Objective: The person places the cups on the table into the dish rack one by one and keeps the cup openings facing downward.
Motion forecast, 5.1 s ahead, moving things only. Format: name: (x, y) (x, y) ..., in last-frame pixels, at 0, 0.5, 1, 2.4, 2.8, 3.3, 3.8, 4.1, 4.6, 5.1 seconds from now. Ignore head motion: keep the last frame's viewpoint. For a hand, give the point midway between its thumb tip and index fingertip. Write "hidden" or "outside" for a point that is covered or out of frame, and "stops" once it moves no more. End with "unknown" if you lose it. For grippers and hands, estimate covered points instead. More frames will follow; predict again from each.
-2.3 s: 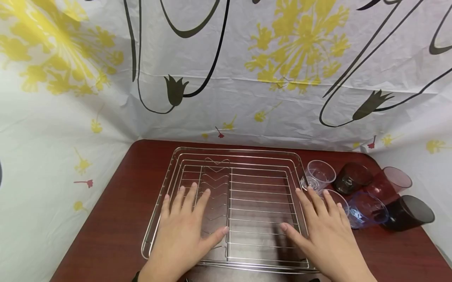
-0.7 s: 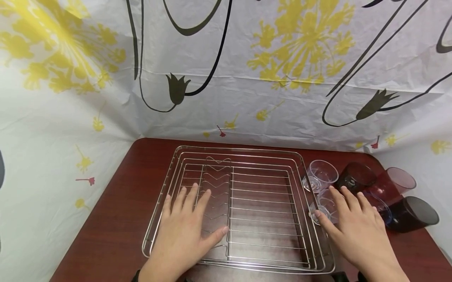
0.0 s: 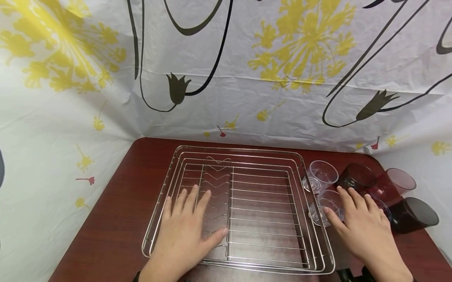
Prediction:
left hand: (220, 211) (219, 211) (219, 213) (218, 218) (219, 221) stops
right hand: (336, 198) (343, 197) (349, 200) (369, 204) (368, 204) (368, 204) (365, 203) stops

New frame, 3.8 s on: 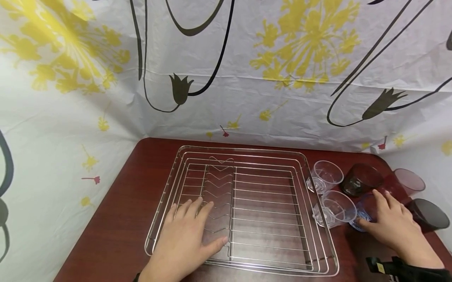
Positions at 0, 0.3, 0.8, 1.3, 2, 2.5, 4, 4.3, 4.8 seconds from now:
blue translucent plastic cup: (367, 211) (367, 211) (367, 211) (367, 211) (372, 213) (379, 212) (372, 207) (370, 206) (360, 206)
right hand: (371, 204) (369, 202) (368, 202) (369, 205) (379, 206) (387, 205) (375, 197) (371, 197) (361, 195)

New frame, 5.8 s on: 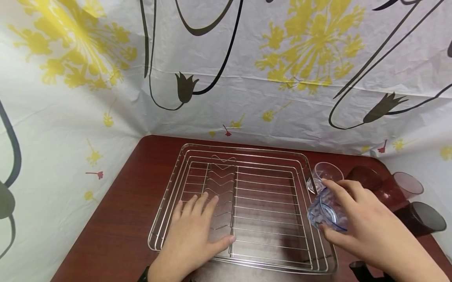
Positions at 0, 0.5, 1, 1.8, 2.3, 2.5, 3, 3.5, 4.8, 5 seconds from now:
blue translucent plastic cup: (330, 210) (315, 207) (302, 206) (288, 209) (278, 211) (275, 212) (270, 213) (266, 213) (257, 216) (254, 216)
right hand: (327, 205) (310, 202) (296, 200) (281, 204) (270, 208) (267, 209) (262, 210) (259, 211) (250, 213) (247, 213)

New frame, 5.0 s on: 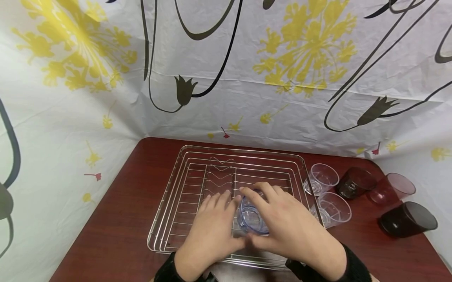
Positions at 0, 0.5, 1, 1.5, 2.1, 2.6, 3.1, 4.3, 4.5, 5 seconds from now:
left hand: (246, 219) (247, 218) (247, 219) (245, 218) (242, 216) (239, 214) (241, 213) (252, 208) (254, 208) (259, 208)
right hand: (246, 212) (246, 213) (248, 213) (248, 213) (253, 211) (256, 212) stops

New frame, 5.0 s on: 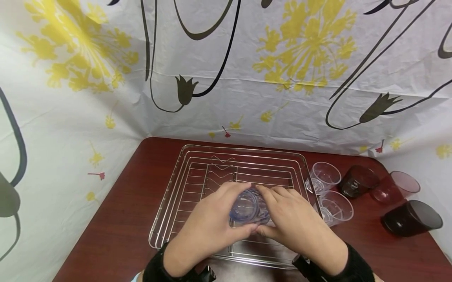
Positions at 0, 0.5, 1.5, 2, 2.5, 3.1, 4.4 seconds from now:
blue translucent plastic cup: (249, 207) (250, 209) (252, 207) (251, 200) (252, 193) (253, 184) (254, 172)
left hand: (258, 207) (262, 209) (262, 202) (262, 195) (262, 189) (263, 177) (264, 165)
right hand: (257, 208) (258, 210) (267, 210) (275, 205) (282, 207) (290, 213) (298, 213)

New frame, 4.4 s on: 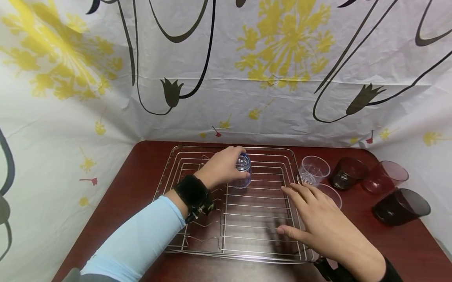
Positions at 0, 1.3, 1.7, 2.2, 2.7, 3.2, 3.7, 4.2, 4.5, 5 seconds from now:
left hand: (251, 163) (250, 162) (251, 162) (250, 161) (247, 162) (243, 165) (232, 185) (226, 201) (225, 206) (228, 211)

